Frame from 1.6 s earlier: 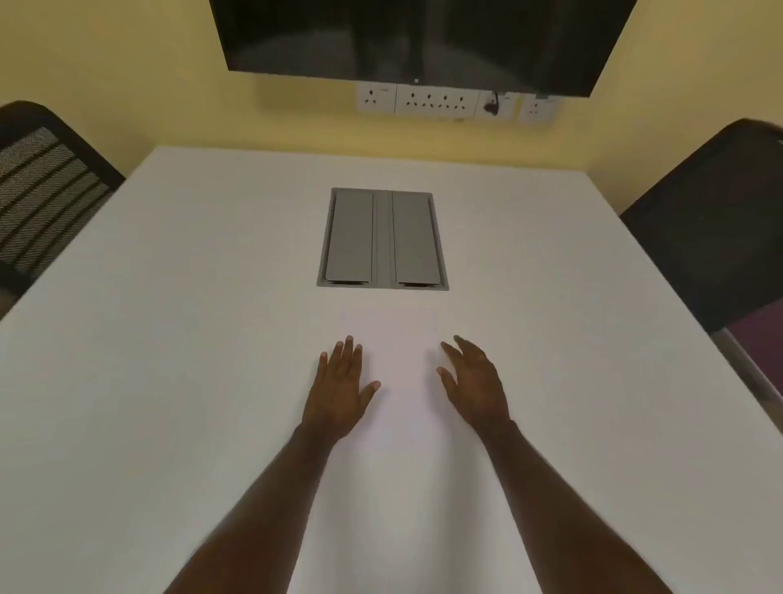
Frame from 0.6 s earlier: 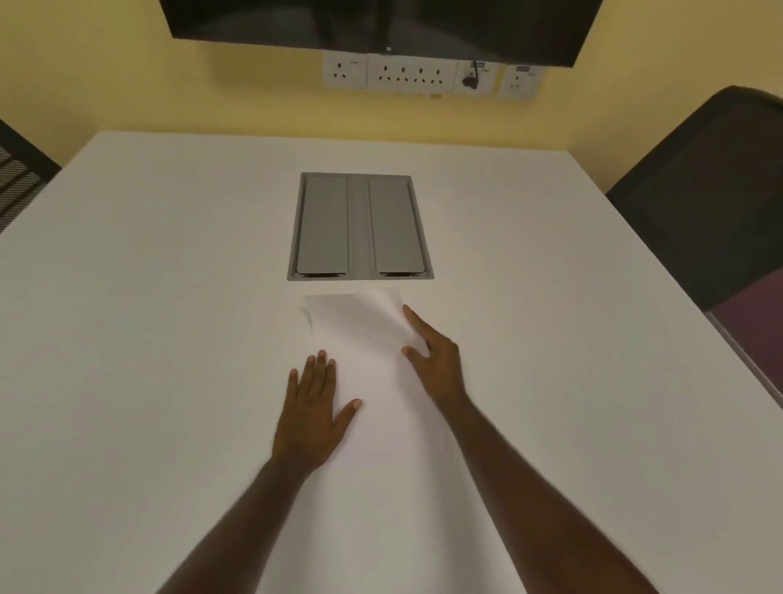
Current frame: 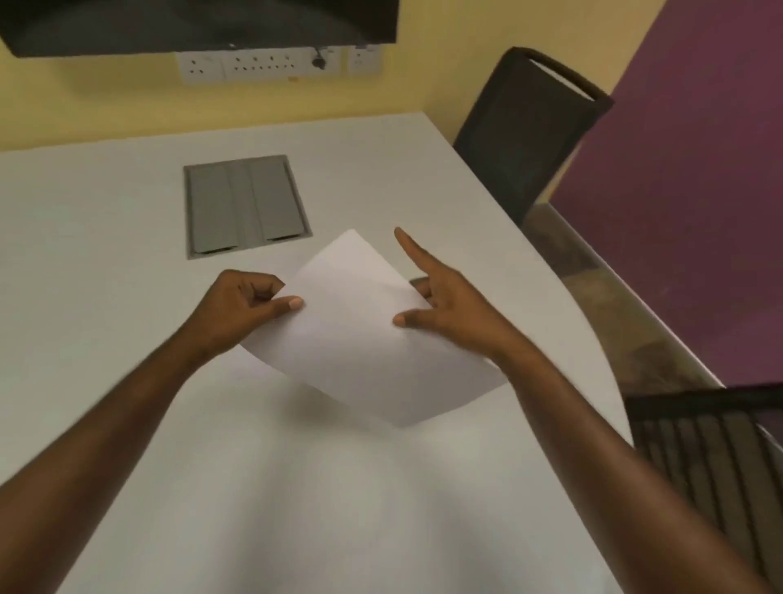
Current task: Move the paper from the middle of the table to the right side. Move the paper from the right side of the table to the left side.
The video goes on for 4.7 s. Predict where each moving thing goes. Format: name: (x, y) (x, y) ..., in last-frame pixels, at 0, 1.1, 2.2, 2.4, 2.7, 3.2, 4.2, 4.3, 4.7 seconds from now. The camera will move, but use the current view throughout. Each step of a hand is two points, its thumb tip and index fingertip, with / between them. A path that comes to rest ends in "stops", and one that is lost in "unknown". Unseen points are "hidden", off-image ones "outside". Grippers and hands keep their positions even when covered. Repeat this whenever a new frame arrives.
white sheet of paper: (367, 333) (505, 436) (453, 434) stops
white sheet of paper: (253, 360) (253, 360) (253, 360) (253, 360) (253, 360) (259, 311) (80, 517) (33, 577) outside
left hand: (304, 305)/(292, 315) (455, 428)/(434, 438) (281, 329)/(243, 314) (256, 320)/(222, 306) (256, 332)/(225, 313) (252, 329)/(220, 310) outside outside outside
right hand: (396, 321)/(401, 230) (508, 401)/(504, 360) (371, 307)/(370, 282) (321, 289)/(320, 270) (291, 276)/(293, 258) (279, 274)/(271, 260) (177, 385)/(176, 360) (165, 444)/(160, 423) (125, 545)/(130, 539)

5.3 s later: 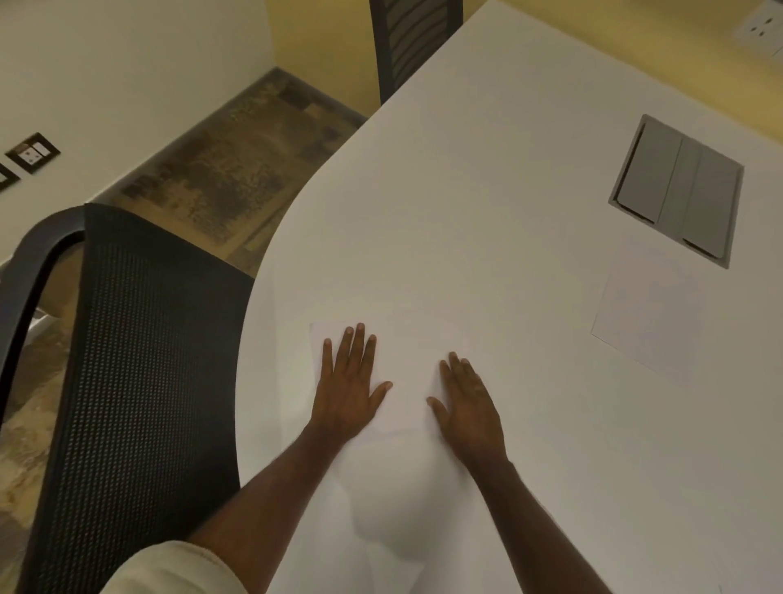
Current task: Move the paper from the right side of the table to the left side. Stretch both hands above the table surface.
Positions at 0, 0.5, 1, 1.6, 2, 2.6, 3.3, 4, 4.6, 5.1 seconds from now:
left hand: (386, 378)/(368, 339) (385, 383)/(365, 344) (391, 389)/(366, 339) (437, 366)/(389, 290) (535, 538)/(396, 368) unknown
right hand: (434, 395)/(448, 361) (433, 399)/(447, 364) (445, 388)/(468, 353) (510, 370)/(553, 308) outside unknown

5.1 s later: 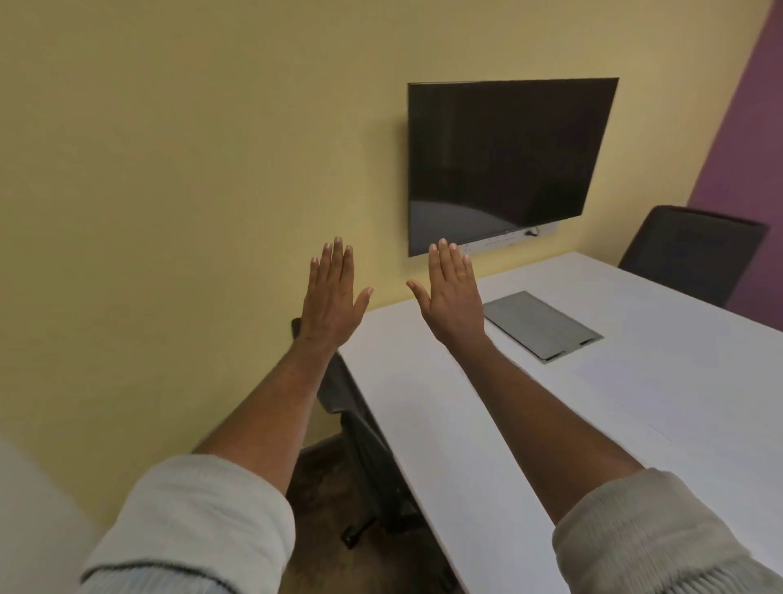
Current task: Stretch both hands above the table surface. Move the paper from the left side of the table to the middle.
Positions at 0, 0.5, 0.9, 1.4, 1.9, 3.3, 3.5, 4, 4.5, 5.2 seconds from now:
white sheet of paper: (636, 388) (636, 388) (636, 388) (636, 388) (636, 388) (576, 305) (523, 305) (437, 341) (418, 332) (421, 321)
left hand: (367, 287)/(343, 247) (506, 282)/(500, 251) (576, 282)/(575, 254) (626, 320)/(629, 299) (625, 361)/(622, 354) (561, 308)/(556, 309) (511, 312)/(499, 310) (425, 379)/(419, 353) (422, 381)/(412, 360) (425, 380)/(409, 361)
right hand: (412, 281)/(436, 250) (537, 277)/(565, 260) (616, 293)/(653, 285) (678, 347)/(710, 343) (672, 408)/(694, 408) (617, 318)/(628, 302) (565, 312)/(573, 295) (470, 352)/(482, 339) (459, 350)/(465, 338) (431, 364)/(444, 351)

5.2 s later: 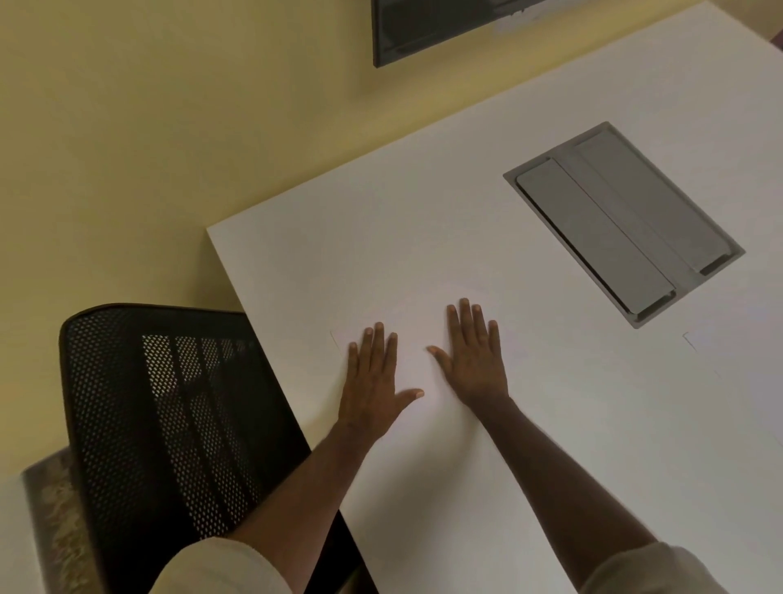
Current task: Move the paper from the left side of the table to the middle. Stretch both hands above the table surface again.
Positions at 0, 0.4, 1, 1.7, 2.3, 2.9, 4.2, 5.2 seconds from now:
left hand: (421, 387)/(389, 334) (418, 385)/(388, 336) (451, 328)/(432, 279) (772, 366)/outside outside unknown
right hand: (433, 346)/(457, 308) (434, 347)/(458, 310) (492, 319)/(524, 281) outside outside unknown

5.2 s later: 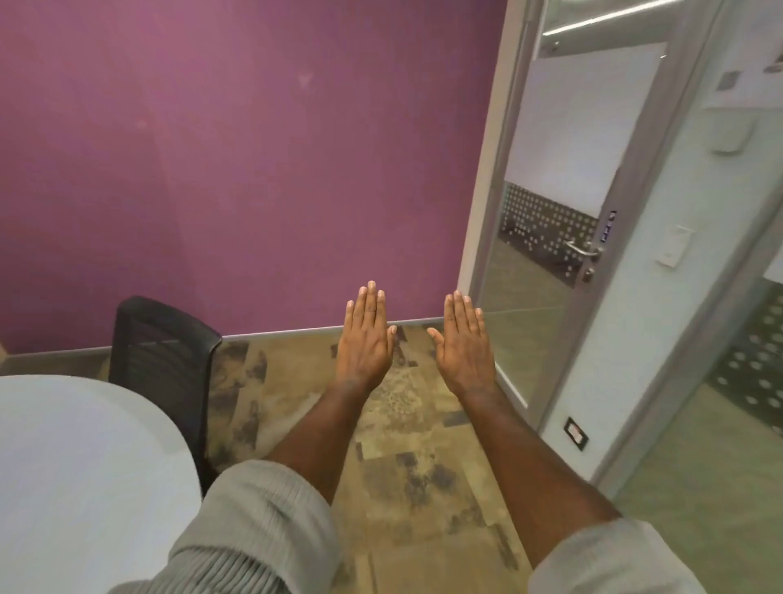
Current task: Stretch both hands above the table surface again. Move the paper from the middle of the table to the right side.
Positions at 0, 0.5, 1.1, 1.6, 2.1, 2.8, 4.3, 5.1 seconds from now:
left hand: (390, 323)/(375, 292) (339, 254)/(326, 233) (263, 225)/(249, 209) (172, 202)/(154, 189) (91, 204)/(68, 192) outside outside outside
right hand: (433, 326)/(453, 299) (363, 252)/(373, 234) (282, 220)/(285, 206) (192, 196)/(194, 182) (117, 192)/(114, 179) outside outside outside

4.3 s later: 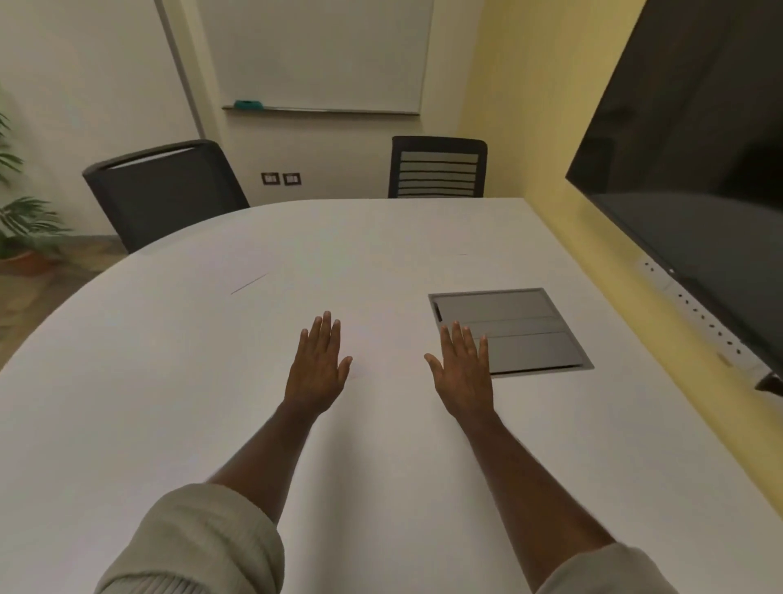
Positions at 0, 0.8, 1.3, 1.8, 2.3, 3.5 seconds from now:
white sheet of paper: (385, 355) (385, 355) (374, 348) (410, 309) (539, 391) (590, 563)
left hand: (350, 351)/(334, 325) (348, 338)/(333, 322) (348, 332)/(327, 307) (381, 290)/(382, 294) (505, 369)/(501, 370) (555, 562)/(551, 573)
right hand: (430, 355)/(447, 326) (410, 326)/(420, 311) (402, 327)/(400, 316) (487, 317)/(505, 286) (598, 392)/(596, 385) (629, 535)/(650, 533)

